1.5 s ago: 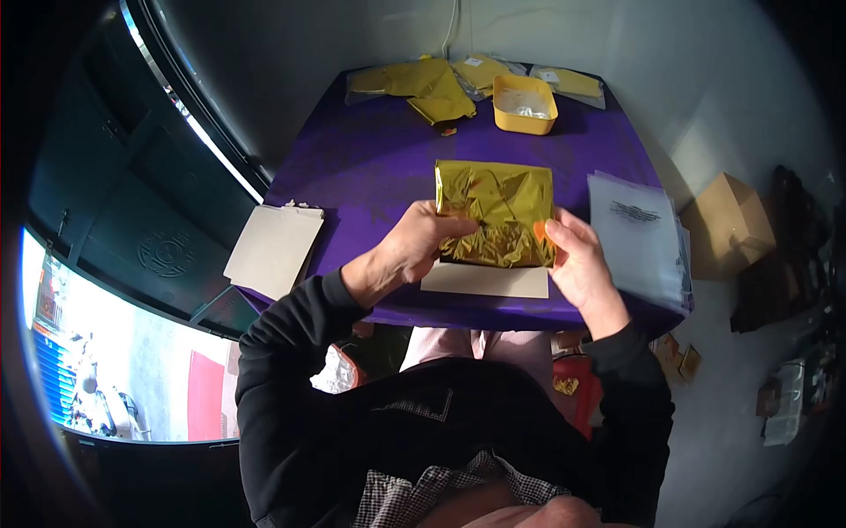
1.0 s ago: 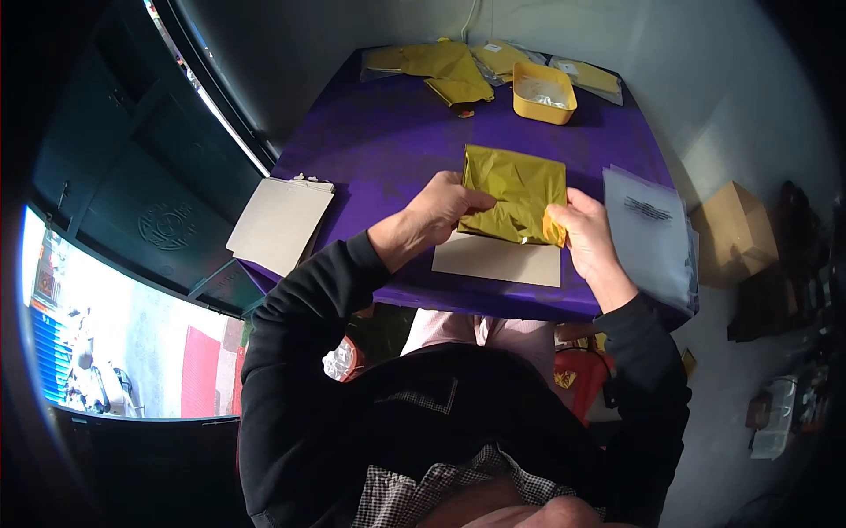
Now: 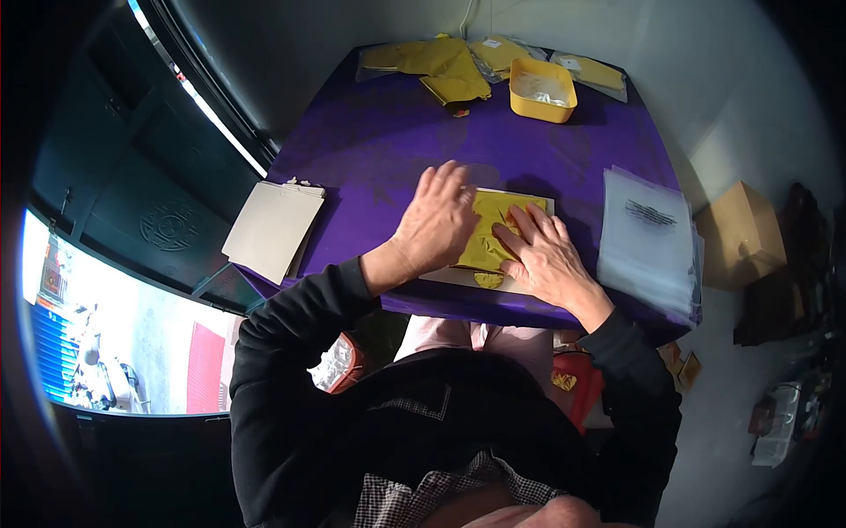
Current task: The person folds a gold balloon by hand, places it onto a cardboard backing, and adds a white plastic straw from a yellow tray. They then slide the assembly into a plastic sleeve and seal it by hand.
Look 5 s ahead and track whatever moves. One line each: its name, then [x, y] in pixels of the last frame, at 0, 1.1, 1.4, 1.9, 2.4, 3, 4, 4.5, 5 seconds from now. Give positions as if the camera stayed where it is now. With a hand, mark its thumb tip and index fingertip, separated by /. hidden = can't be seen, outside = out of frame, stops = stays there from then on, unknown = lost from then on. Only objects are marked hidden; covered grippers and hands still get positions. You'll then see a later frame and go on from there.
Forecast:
left hand: [473, 219]/[468, 182] [464, 205]/[464, 164] [432, 193]/[436, 188] [431, 204]/[442, 205] [438, 221]/[435, 229] [458, 209]/[449, 229] [449, 215]/[454, 185] [482, 246]/[490, 197] [483, 262]/[492, 201]

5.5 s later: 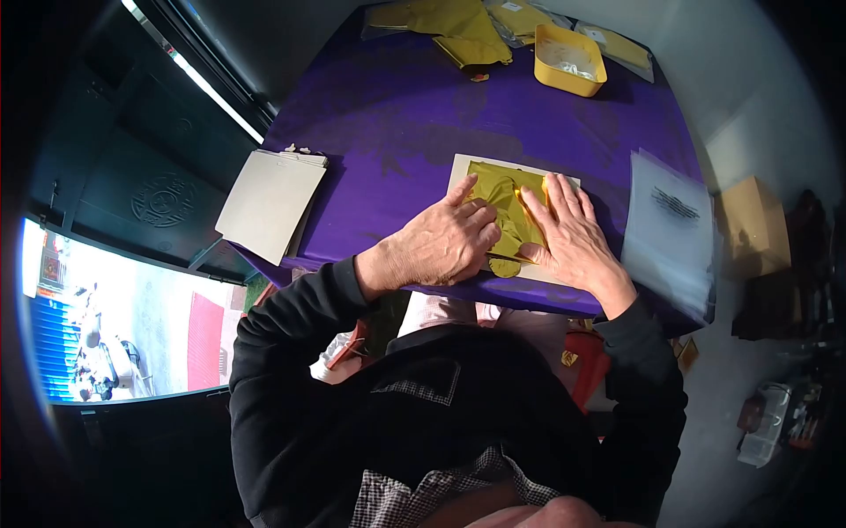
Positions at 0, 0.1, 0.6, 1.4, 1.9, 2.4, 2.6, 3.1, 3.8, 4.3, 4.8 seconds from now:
left hand: [477, 251]/[487, 228] [477, 250]/[484, 230] [480, 241]/[477, 235] [481, 228]/[481, 213] [492, 298]/[507, 255] [499, 282]/[510, 250] [499, 271]/[510, 248] [498, 257]/[494, 236] [501, 255]/[500, 236] [505, 244]/[500, 238] [504, 230]/[504, 224]
right hand: [521, 250]/[530, 191] [519, 249]/[537, 184] [532, 260]/[542, 199] [540, 238]/[542, 227] [538, 232]/[539, 223] [539, 226]/[551, 230] [540, 227]/[552, 230] [538, 229]/[550, 232] [538, 227]/[550, 228] [540, 227]/[551, 230] [545, 224]/[546, 220]

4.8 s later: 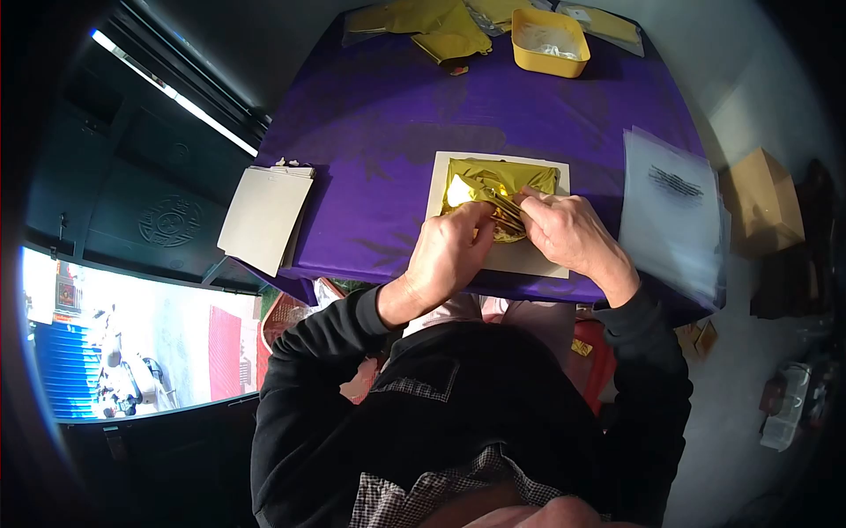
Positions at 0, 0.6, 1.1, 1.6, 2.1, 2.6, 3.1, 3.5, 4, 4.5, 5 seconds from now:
gold foil balloon: [497, 197] [496, 194] [492, 191] [493, 192] [498, 195] [496, 200] [500, 203] [485, 204] [473, 200] [476, 201] [480, 206]
left hand: [487, 225]/[487, 218] [508, 289]/[504, 235] [521, 292]/[494, 239] [515, 293]/[496, 245] [503, 288]/[487, 207] [513, 301]/[486, 211] [485, 226]/[476, 171] [475, 214]/[466, 160] [413, 181]/[420, 171] [436, 188]/[427, 173] [447, 182]/[437, 165]
right hand: [531, 215]/[531, 211] [526, 217]/[534, 215] [523, 231]/[513, 211] [525, 234]/[511, 216] [523, 248]/[507, 218] [523, 239]/[531, 180] [522, 239]/[536, 177] [489, 234]/[493, 174] [484, 240]/[496, 167] [484, 242]/[501, 165] [481, 244]/[484, 180]

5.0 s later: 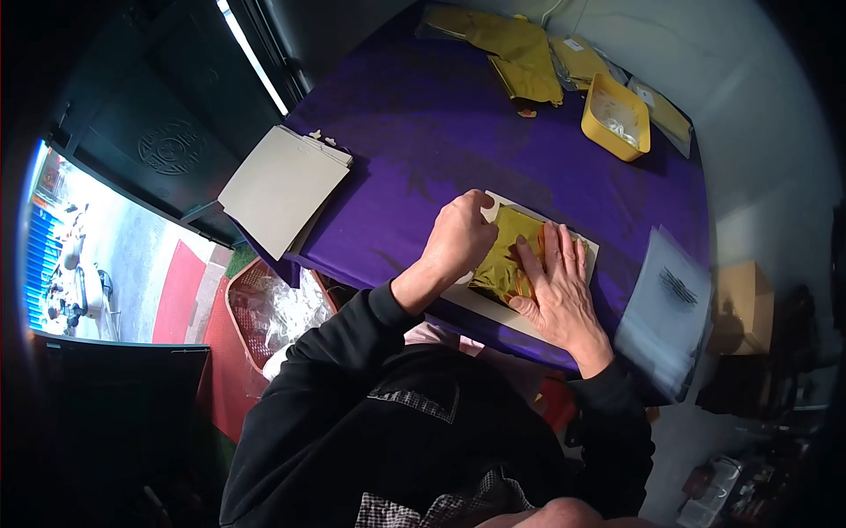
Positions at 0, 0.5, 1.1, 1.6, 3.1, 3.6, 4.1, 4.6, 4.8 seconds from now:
left hand: [488, 225]/[482, 203] [485, 224]/[488, 197] [488, 229]/[495, 187] [483, 209]/[479, 170] [483, 245]/[525, 219] [485, 250]/[525, 223] [495, 256]/[551, 188] [493, 257]/[539, 169] [489, 256]/[538, 165]
right hand: [507, 299]/[526, 238] [501, 297]/[509, 240] [494, 302]/[507, 250] [492, 304]/[501, 248] [496, 313]/[523, 233] [495, 312]/[526, 232] [493, 309]/[523, 230] [491, 307]/[507, 244] [489, 308]/[507, 244]

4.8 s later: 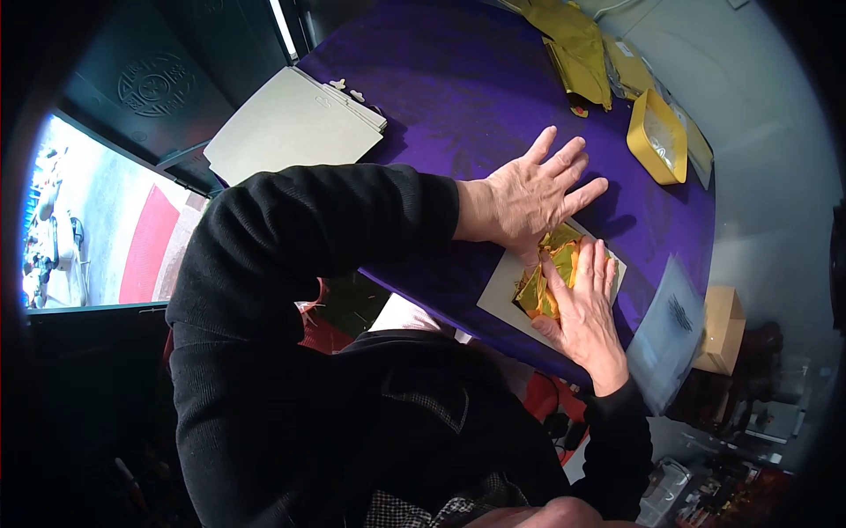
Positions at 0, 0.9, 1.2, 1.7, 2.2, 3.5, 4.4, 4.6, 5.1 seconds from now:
gold foil balloon: [550, 275] [566, 276] [570, 288] [573, 287] [578, 296] [571, 380] [593, 398] [608, 412] [652, 439]
cardboard backing sheet: [550, 282] [550, 282] [550, 282] [550, 282] [550, 282] [554, 363] [583, 388] [599, 405] [654, 444]
left hand: [528, 264]/[604, 183] [560, 333]/[598, 250] [559, 325]/[593, 255] [552, 324]/[586, 264] [550, 328]/[585, 266] [574, 414]/[585, 343] [601, 369]/[597, 368] [623, 385]/[617, 381] [662, 353]/[678, 334]
right hand: [525, 323]/[549, 255] [530, 317]/[549, 261] [579, 315]/[595, 257] [587, 304]/[609, 271] [593, 404]/[572, 392] [564, 401]/[561, 375] [582, 423]/[589, 402] [598, 435]/[608, 411] [641, 466]/[656, 453]

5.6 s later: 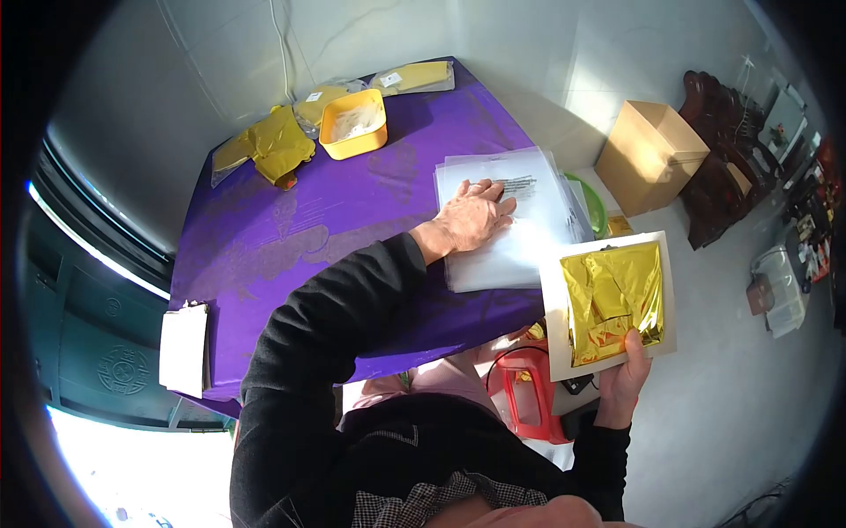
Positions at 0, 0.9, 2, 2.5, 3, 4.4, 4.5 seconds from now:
gold foil balloon: [612, 301] [550, 311] [583, 309] [630, 302] [626, 302] [575, 303] [574, 302]
cardboard backing sheet: [608, 305] [541, 322] [574, 320] [619, 311] [616, 310] [561, 315] [560, 313]
clear plastic sleeve: [505, 216] [313, 293] [415, 175] [492, 198] [402, 90] [233, 267] [233, 267]
clear plastic sleeve: hidden [318, 295] [450, 201] [503, 220] [420, 154] [293, 301] [293, 301]
left hand: [508, 227]/[511, 205] [340, 321]/[313, 291] [433, 213]/[431, 210] [476, 183]/[460, 180] [405, 111]/[378, 117] [188, 239]/[185, 227] [268, 289]/[273, 279]
right hand: [629, 334]/[640, 302] [579, 340]/[569, 311] [604, 341]/[601, 309] [643, 337]/[636, 308] [639, 335]/[627, 306] [598, 338]/[581, 312] [599, 336]/[582, 309]

